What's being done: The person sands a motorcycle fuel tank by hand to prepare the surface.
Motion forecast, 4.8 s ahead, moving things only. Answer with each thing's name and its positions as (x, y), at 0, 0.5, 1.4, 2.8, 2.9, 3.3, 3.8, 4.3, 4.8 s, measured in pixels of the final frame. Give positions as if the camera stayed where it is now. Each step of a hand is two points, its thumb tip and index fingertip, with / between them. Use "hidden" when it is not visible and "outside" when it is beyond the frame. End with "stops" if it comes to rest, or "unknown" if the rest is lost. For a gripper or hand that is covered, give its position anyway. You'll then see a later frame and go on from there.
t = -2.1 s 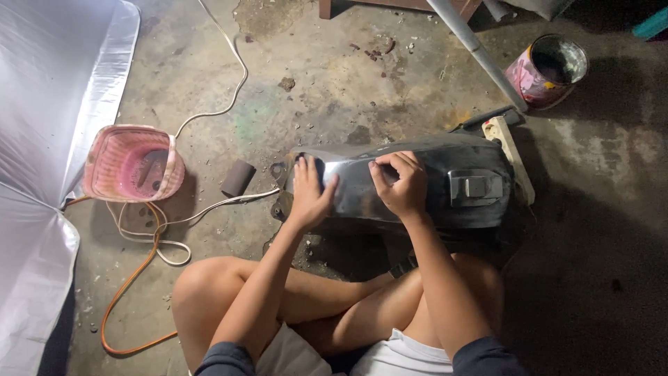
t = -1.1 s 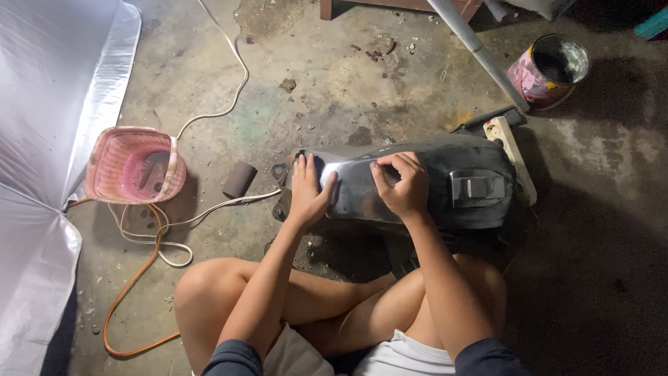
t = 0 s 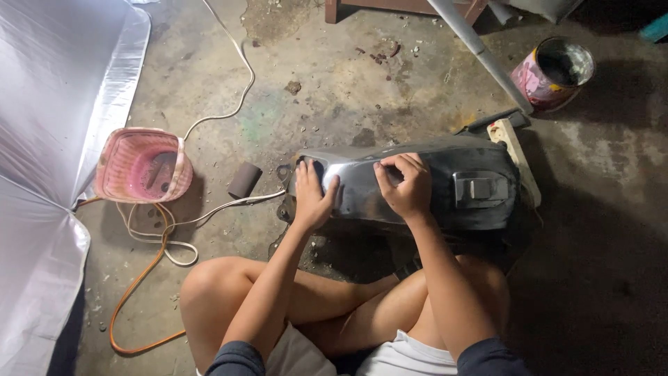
small dark piece of sandpaper: (312, 170) (315, 183) (321, 196) (315, 207) (316, 206) (319, 202) (312, 194) (316, 203) (310, 196)
left hand: (337, 178)/(310, 159) (349, 194)/(310, 172) (350, 205)/(314, 186) (341, 225)/(316, 193) (341, 225)/(317, 193) (350, 221)/(313, 193) (341, 200)/(305, 182) (347, 209)/(310, 193) (341, 197)/(303, 189)

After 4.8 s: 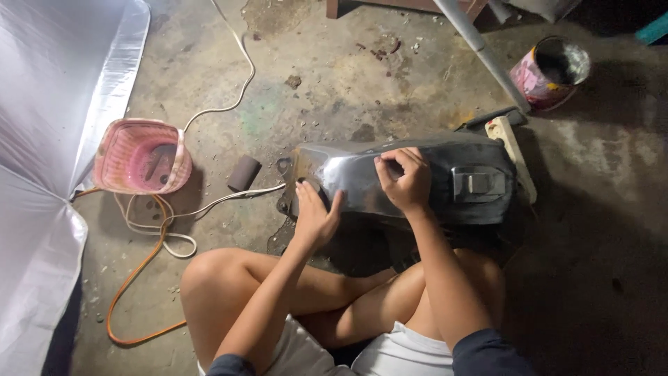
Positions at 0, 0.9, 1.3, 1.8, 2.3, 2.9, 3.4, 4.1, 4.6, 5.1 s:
small dark piece of sandpaper: (312, 191) (315, 188) (321, 193) (316, 185) (316, 181) (312, 170) (314, 174) (311, 175) (303, 171) (301, 167)
left hand: (344, 192)/(306, 184) (345, 190)/(309, 180) (353, 200)/(317, 186) (346, 191)/(309, 177) (347, 189)/(311, 170) (333, 177)/(306, 159) (341, 185)/(308, 162) (337, 185)/(305, 166) (329, 175)/(300, 158) (324, 171)/(297, 154)

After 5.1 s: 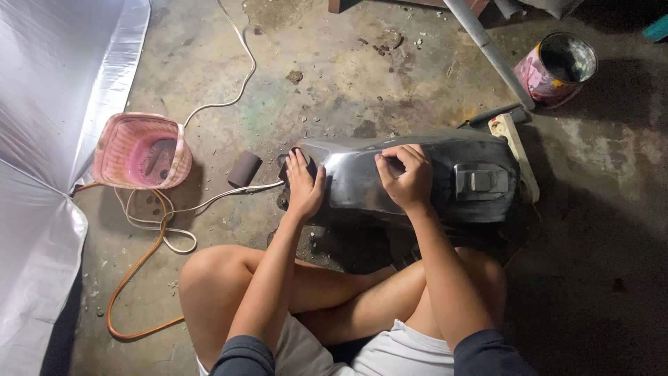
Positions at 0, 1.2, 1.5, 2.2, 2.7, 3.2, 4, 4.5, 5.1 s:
small dark piece of sandpaper: (301, 162) (314, 185) (314, 183) (319, 181) (312, 175) (317, 183) stops
left hand: (324, 167)/(297, 150) (346, 196)/(308, 175) (346, 198)/(309, 174) (358, 202)/(319, 171) (344, 181)/(307, 165) (355, 194)/(315, 174) (353, 191)/(315, 172) (355, 197)/(318, 176) (351, 189)/(313, 172)

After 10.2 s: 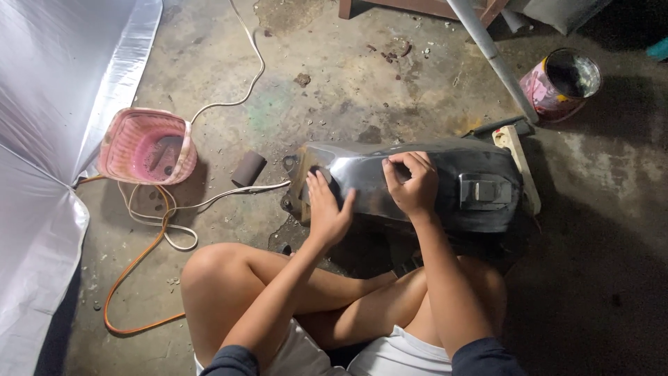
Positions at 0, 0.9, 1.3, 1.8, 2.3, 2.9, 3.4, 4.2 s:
small dark piece of sandpaper: (322, 181) (325, 189) (320, 186) (329, 187) (320, 170) (323, 174) (329, 164) (328, 166)
left hand: (355, 191)/(318, 171) (354, 197)/(321, 180) (354, 189)/(316, 178) (365, 197)/(327, 181) (350, 182)/(317, 161) (350, 194)/(322, 163) (356, 184)/(332, 153) (356, 183)/(330, 154)

